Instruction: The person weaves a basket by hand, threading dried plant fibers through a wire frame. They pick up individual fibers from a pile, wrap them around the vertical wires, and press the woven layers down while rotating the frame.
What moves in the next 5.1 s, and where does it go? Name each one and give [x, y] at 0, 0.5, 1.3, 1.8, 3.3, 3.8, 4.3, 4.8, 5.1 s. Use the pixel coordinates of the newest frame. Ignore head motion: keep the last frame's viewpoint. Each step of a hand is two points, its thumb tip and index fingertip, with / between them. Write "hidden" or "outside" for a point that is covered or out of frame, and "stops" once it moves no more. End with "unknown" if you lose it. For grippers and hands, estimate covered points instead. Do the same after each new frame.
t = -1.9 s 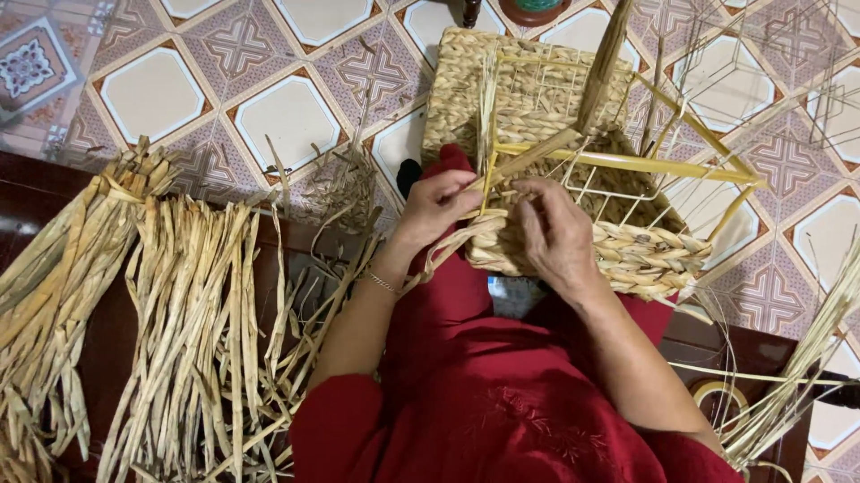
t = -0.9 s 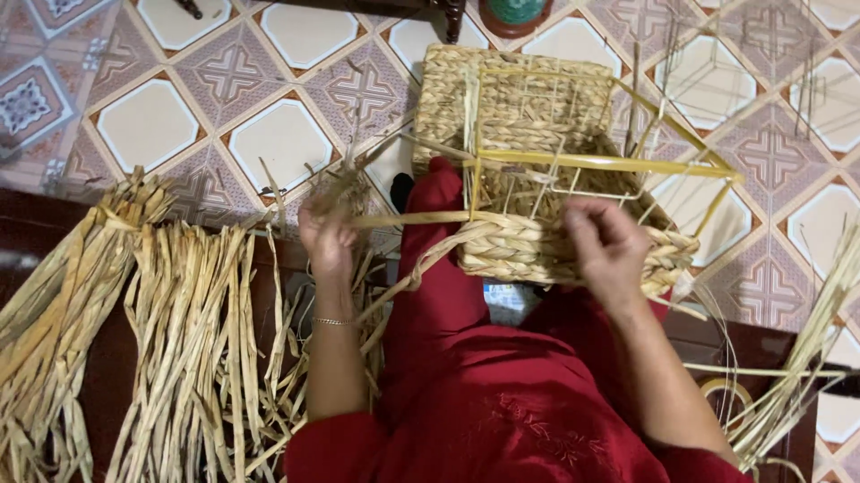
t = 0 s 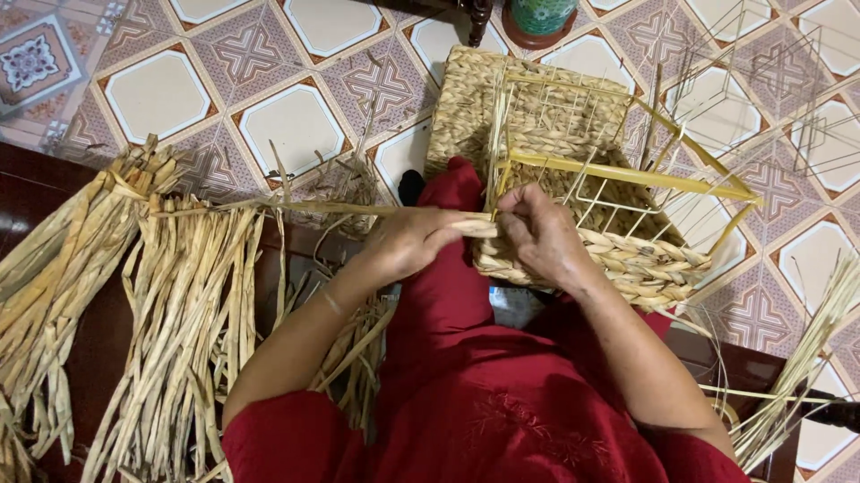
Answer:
partly woven wire-frame basket: [605, 208] [611, 210] [533, 171] [518, 192] [528, 192] [533, 191] stops
long dried fiber strand: [322, 208] [339, 207] [534, 360] [480, 360] [507, 408] [498, 406] [492, 398] [512, 216] [504, 180]
left hand: [464, 239]/[466, 228] [445, 185]/[441, 169] [415, 166]/[385, 141] [413, 188]/[383, 165] [606, 219]/[615, 234] [589, 252]/[600, 217] [590, 276]/[617, 236] [608, 238]/[604, 220] [634, 221]/[617, 219]
right hand: [506, 218]/[510, 208] [520, 194]/[522, 202] [680, 197]/[686, 171] [641, 231]/[644, 218] [644, 240]/[646, 237] [635, 248]/[638, 243] [649, 229]/[684, 209] [636, 241]/[636, 235] [641, 238]/[640, 235]

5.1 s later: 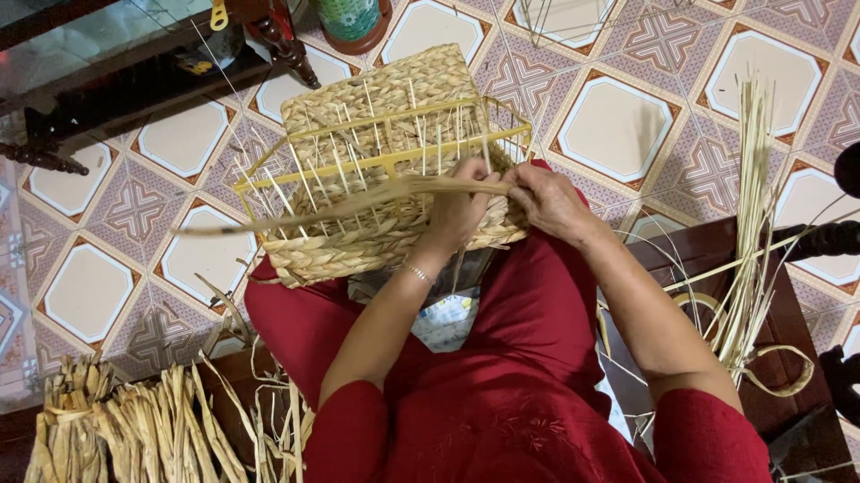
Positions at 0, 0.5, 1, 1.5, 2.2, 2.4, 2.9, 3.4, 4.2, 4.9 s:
long dried fiber strand: [356, 205] [354, 244] [349, 244] [342, 251] [341, 306] [367, 334] [395, 351] [401, 348] [370, 218] [344, 200]
left hand: [497, 177]/[486, 181] [460, 213]/[450, 193] [501, 243]/[476, 218] [443, 196]/[459, 191] [454, 186]/[462, 189] [460, 209]/[472, 213] [429, 212]/[430, 207] [452, 253]/[465, 209] [466, 262]/[472, 252] [458, 220]/[469, 228]
right hand: [506, 192]/[505, 189] [503, 202]/[498, 192] [489, 190]/[480, 174] [481, 197]/[486, 195] [486, 188]/[487, 184] [479, 179]/[480, 179] [481, 187]/[488, 186] [473, 187]/[469, 178] [473, 189]/[471, 185] [467, 191]/[467, 189]

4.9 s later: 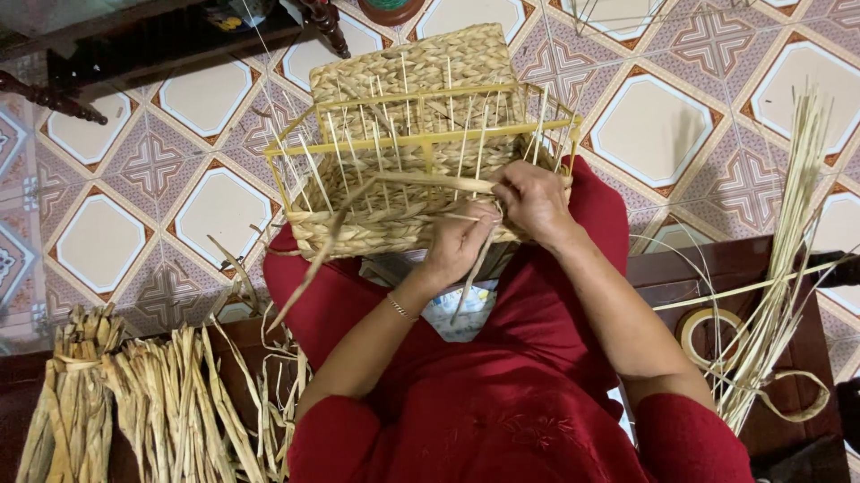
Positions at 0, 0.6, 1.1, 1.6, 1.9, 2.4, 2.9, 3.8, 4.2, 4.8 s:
partly woven wire-frame basket: [425, 172] [423, 171] [429, 171] [426, 170] [431, 169] [430, 171] [434, 173] [450, 164] [448, 167] [454, 161]
long dried fiber strand: [370, 181] [358, 242] [346, 225] [334, 233] [357, 246] [417, 266] [424, 271] [443, 277] [439, 285] [427, 285]
left hand: [485, 214]/[494, 222] [440, 214]/[439, 206] [454, 212]/[456, 202] [458, 192]/[463, 187] [472, 184]/[473, 195] [453, 211]/[449, 181] [454, 203]/[443, 203] [345, 245]/[344, 238] [186, 331]/[178, 335] [292, 265]/[289, 258]
right hand: [496, 184]/[496, 183] [491, 177]/[507, 156] [486, 204]/[479, 185] [488, 190]/[491, 190] [492, 188]/[490, 184] [482, 201]/[478, 195] [488, 183]/[497, 188] [519, 186]/[524, 189] [527, 187]/[531, 185] [516, 183]/[521, 187]

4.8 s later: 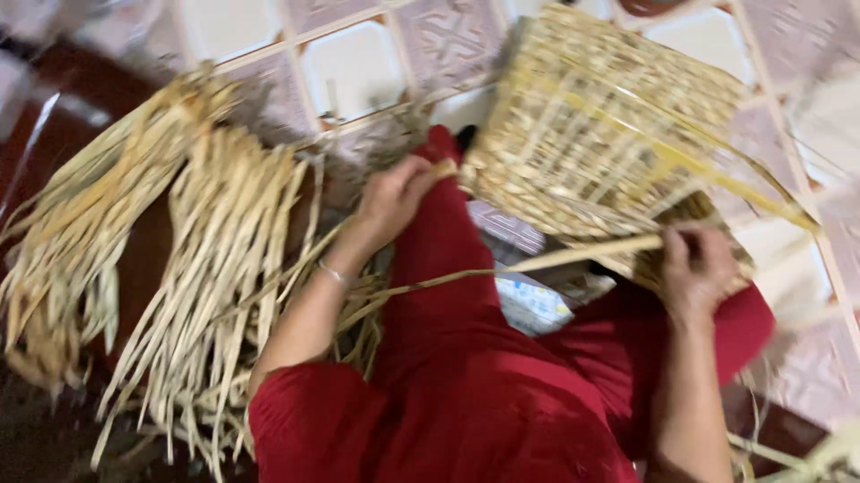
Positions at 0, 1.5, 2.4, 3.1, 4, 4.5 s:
partly woven wire-frame basket: [625, 174] [623, 184] [623, 186] [619, 185] [629, 189] [613, 191]
long dried fiber strand: [517, 267] [482, 190] hidden hidden hidden hidden
dried fiber strand: [329, 239] [522, 184] [474, 148] [503, 271] [522, 140] [532, 140]
left hand: [429, 176]/[428, 168] [567, 185]/[580, 182] [612, 229]/[611, 241] [544, 210]/[551, 207] [601, 233]/[619, 233] [603, 194]/[624, 177]
right hand: [673, 230]/[676, 236] [638, 232]/[642, 214] [639, 220]/[641, 217] [632, 209]/[651, 205] [627, 212]/[632, 213] [628, 195]/[627, 203]

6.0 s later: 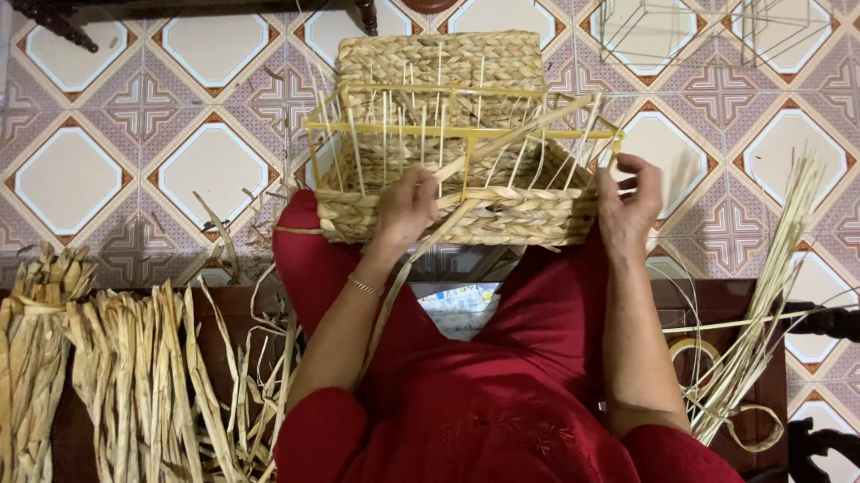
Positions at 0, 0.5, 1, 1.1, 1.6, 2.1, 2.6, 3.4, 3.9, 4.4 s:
partly woven wire-frame basket: [460, 168] [461, 167] [481, 175] [482, 185] [477, 182] [475, 174] [476, 164] [476, 169] [476, 168] [485, 161]
dried fiber strand: [504, 141] [505, 135] [480, 167] [481, 179] [460, 185] [380, 241] [346, 237] [333, 272] [333, 298] [335, 294]
left hand: [432, 181]/[437, 188] [440, 196]/[436, 184] [410, 232]/[418, 256] [441, 240]/[443, 226] [371, 255]/[375, 256] [314, 248]/[325, 249] [228, 265]/[262, 255] [442, 182]/[448, 175] [447, 216]/[447, 199] [448, 238]/[432, 215]
right hand: [604, 169]/[620, 159] [603, 171]/[606, 181] [623, 161]/[625, 167] [624, 157]/[626, 166] [616, 159]/[620, 171] [610, 151]/[613, 158] [556, 169]/[559, 165] [472, 196]/[470, 186] [465, 196]/[465, 199] [460, 180]/[452, 174]

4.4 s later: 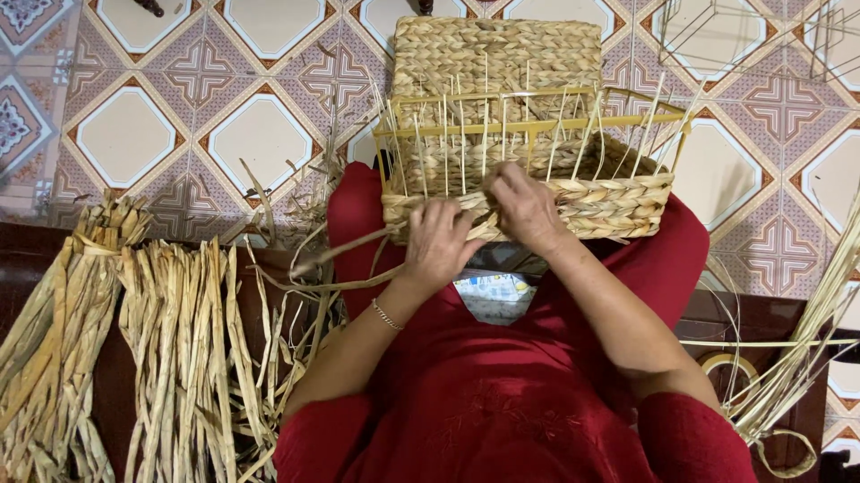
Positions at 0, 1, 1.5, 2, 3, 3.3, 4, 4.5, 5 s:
dried fiber strand with reddish end: hidden hidden hidden hidden [271, 300] [320, 244] [343, 221] [347, 220] [350, 243]
left hand: [481, 238]/[468, 213] [478, 169]/[481, 172] [449, 201]/[447, 173] [420, 226]/[413, 225] [334, 210]/[330, 202] [463, 196]/[464, 193] [457, 253]/[451, 236] [449, 199]/[452, 192] [466, 199]/[472, 201]
right hand: [499, 182]/[492, 175] [495, 195]/[495, 192] [492, 193]/[487, 196] [498, 182]/[504, 180] [504, 191]/[510, 187] [500, 201]/[504, 201] [494, 176]/[500, 157] [484, 196]/[488, 199] [487, 192]/[484, 187]

